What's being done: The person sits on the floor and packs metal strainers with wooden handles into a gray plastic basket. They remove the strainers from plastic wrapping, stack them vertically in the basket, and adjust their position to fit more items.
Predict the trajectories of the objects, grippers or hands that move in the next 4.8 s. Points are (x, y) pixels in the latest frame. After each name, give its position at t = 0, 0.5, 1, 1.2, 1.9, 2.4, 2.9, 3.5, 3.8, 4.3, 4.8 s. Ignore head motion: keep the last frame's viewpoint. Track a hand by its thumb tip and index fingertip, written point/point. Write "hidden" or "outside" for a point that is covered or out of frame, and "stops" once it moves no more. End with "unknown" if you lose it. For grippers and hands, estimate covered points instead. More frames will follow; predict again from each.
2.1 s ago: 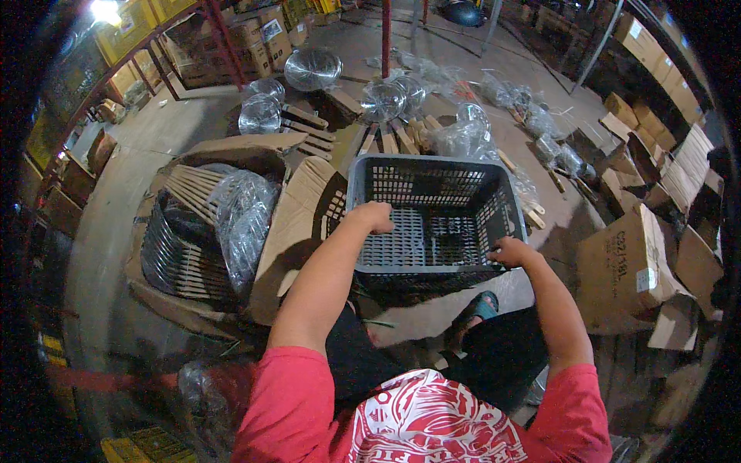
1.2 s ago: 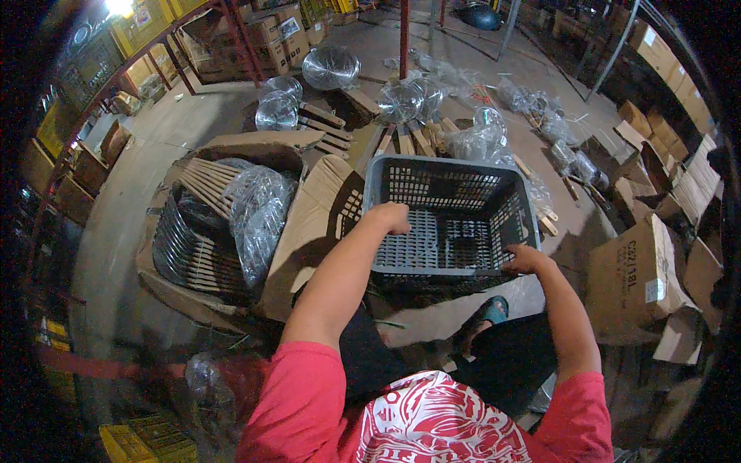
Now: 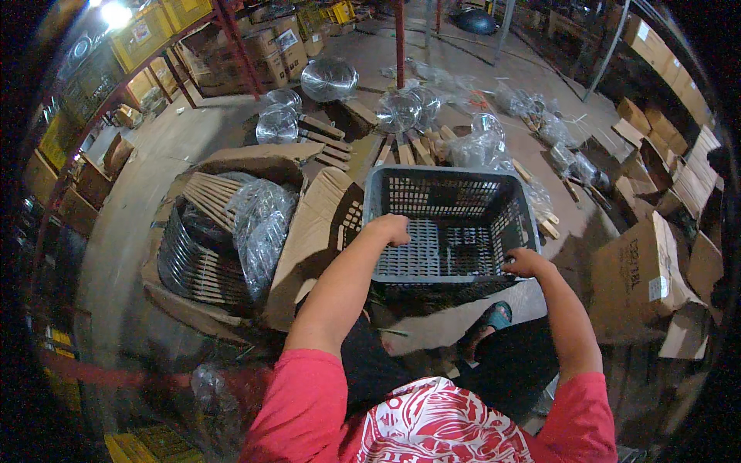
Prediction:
right hand: (503, 269)/(509, 260) (505, 269)/(511, 254) (505, 271)/(511, 260) (506, 271)/(511, 261) (501, 272)/(510, 262) (487, 277)/(493, 266) (486, 281)/(494, 269) (488, 275)/(496, 265) (488, 269)/(499, 267) (488, 271)/(494, 255) (486, 271)/(493, 262)

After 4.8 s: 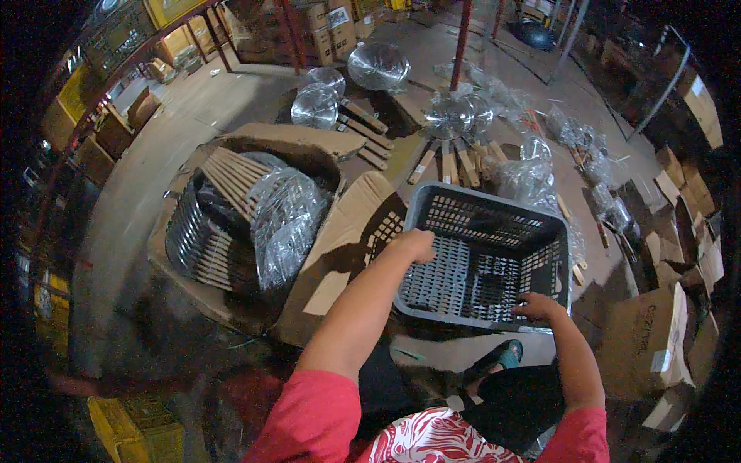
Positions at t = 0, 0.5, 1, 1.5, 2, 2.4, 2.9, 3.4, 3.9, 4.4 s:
clear plastic wrapping: (287, 221) (287, 221) (287, 221) (287, 221) (287, 221) (287, 221) (287, 221) (297, 232) (287, 231) (284, 220)
left hand: (425, 254)/(425, 247) (425, 254)/(424, 244) (424, 252)/(423, 245) (422, 254)/(423, 246) (424, 253)/(425, 246) (429, 238)/(426, 225) (269, 189)/(254, 187) (241, 197)/(252, 205) (235, 199)/(238, 200) (240, 190)/(232, 186)
right hand: (512, 312)/(519, 301) (511, 311)/(520, 304) (515, 313)/(523, 306) (515, 311)/(522, 298) (522, 304)/(530, 294) (523, 299)/(532, 291) (525, 286)/(529, 278) (558, 301)/(559, 295) (547, 300)/(549, 293) (551, 304)/(556, 297)

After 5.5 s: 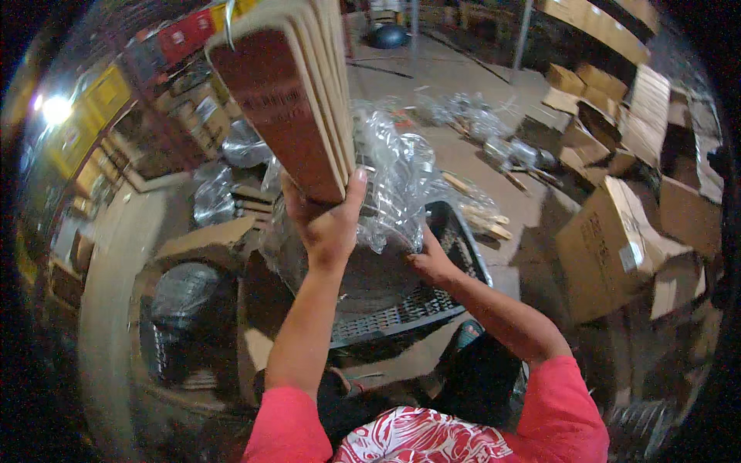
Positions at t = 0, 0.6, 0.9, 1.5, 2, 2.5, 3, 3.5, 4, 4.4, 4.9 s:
gray plastic basket: (399, 295) (399, 295) (399, 295) (399, 295) (399, 287) (415, 292) (406, 294) (379, 291) (379, 294) (384, 294) (384, 295)
bundle of wooden-handled metal strainers: (338, 174) (411, 253) (406, 258) (403, 253) (420, 262) (424, 271) (437, 274) (417, 286) (415, 288) (418, 271) (418, 265)
clear plastic wrapping: (376, 191) (388, 236) (388, 242) (383, 240) (404, 261) (416, 254) (414, 255) (390, 254) (386, 264) (382, 271) (386, 277)
left hand: (358, 170)/(307, 154) (439, 281)/(415, 265) (441, 291)/(399, 264) (413, 271)/(388, 249) (382, 267)/(370, 261) (389, 275)/(376, 273) (417, 287)/(380, 272) (383, 287)/(356, 268) (384, 287)/(354, 275) (389, 281)/(356, 272) (382, 292)/(350, 270)
right hand: (407, 259)/(407, 214) (441, 269)/(441, 245) (443, 274)/(436, 259) (421, 290)/(416, 274) (457, 290)/(456, 267) (502, 270)/(516, 256) (504, 287)/(509, 276) (488, 319)/(481, 301) (485, 313)/(466, 292) (472, 291)/(478, 279) (466, 270)/(470, 261)

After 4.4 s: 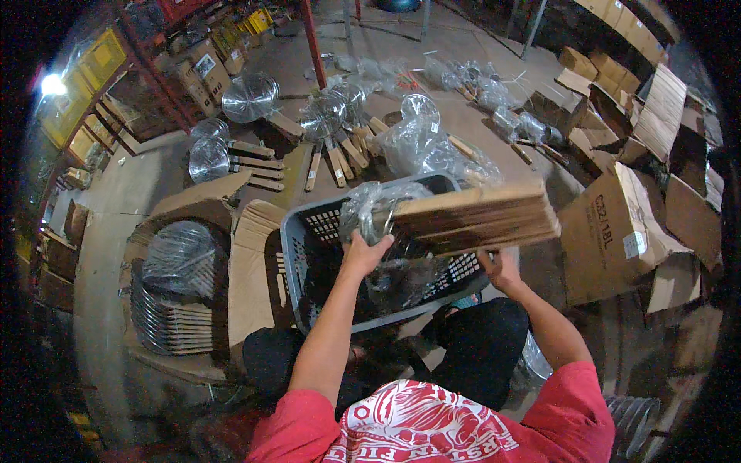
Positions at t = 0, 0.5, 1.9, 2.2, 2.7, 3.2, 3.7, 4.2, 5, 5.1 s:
bundle of wooden-handled metal strainers: (423, 231) (421, 226) (436, 212) (428, 215) (419, 222) stops
clear plastic wrapping: (384, 229) (388, 236) (401, 234) (397, 235) (388, 239) (382, 241) (380, 240) (374, 238) (370, 243) (363, 245)
left hand: (390, 241)/(356, 230) (382, 252)/(349, 228) (410, 270)/(384, 242) (397, 249)/(376, 232) (387, 250)/(368, 229) (389, 250)/(370, 229) (373, 248)/(363, 241) (348, 252)/(345, 250) (355, 302)/(350, 298) (338, 300)/(333, 296)
right hand: (476, 258)/(482, 247) (472, 235)/(475, 226) (489, 201)/(484, 200) (467, 238)/(465, 247) (459, 253)/(457, 258) (477, 242)/(483, 233) (439, 220)/(424, 192) (445, 212)/(429, 187) stops

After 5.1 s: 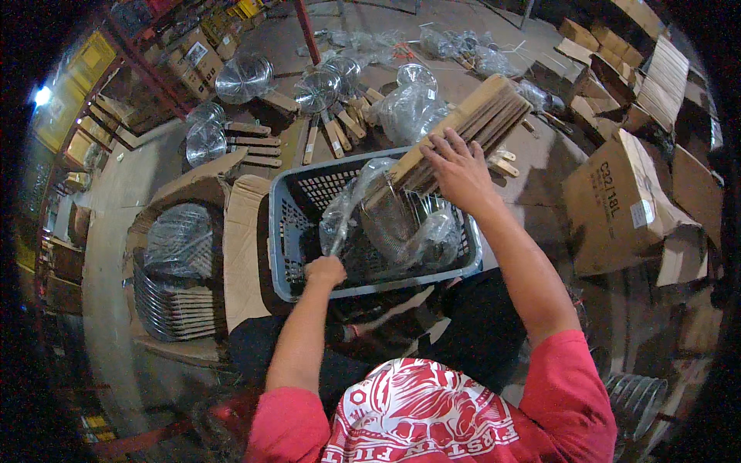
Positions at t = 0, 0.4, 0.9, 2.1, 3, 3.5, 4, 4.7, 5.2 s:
clear plastic wrapping: (361, 213) (359, 209) (361, 209) (375, 199) (375, 199) (375, 199) (375, 199) (375, 199) (386, 217)
left hand: (338, 272)/(333, 268) (321, 255)/(316, 250) (322, 240)/(320, 233) (368, 219)/(369, 208) (380, 225)/(369, 232) (376, 222)/(364, 225) (366, 224)/(358, 220) (379, 218)/(355, 190) (375, 220)/(352, 192)
right hand: (442, 175)/(427, 148) (442, 174)/(430, 146) (444, 168)/(430, 143) (445, 162)/(441, 147) (437, 162)/(441, 143) (430, 165)/(432, 145) (425, 164)/(428, 147) (426, 186)/(422, 169) (420, 234)/(415, 204)

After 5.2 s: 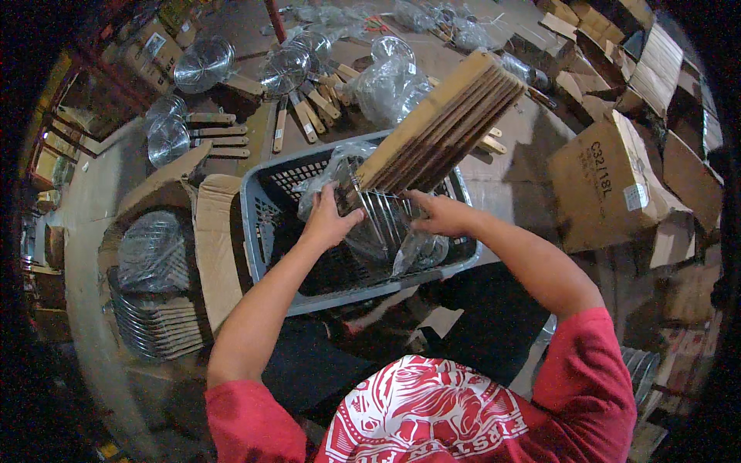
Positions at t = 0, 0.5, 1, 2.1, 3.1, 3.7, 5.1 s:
bundle of wooden-handled metal strainers: (396, 183) (390, 191) (350, 200) (334, 223) (333, 231) (339, 221) (341, 215)
clear plastic wrapping: (370, 206) (383, 222) (394, 237) (377, 236) (365, 235) (391, 226) (391, 224)
left hand: (362, 213)/(333, 183) (349, 218)/(324, 190) (314, 242)/(310, 234) (289, 241)/(281, 241) (292, 246)/(292, 251) (306, 236)/(297, 241) (416, 326)/(420, 297)
right hand: (414, 226)/(405, 193) (425, 245)/(420, 195) (425, 259)/(407, 232) (415, 221)/(405, 209) (356, 218)/(362, 215) (392, 221)/(398, 216) (387, 223)/(388, 222)

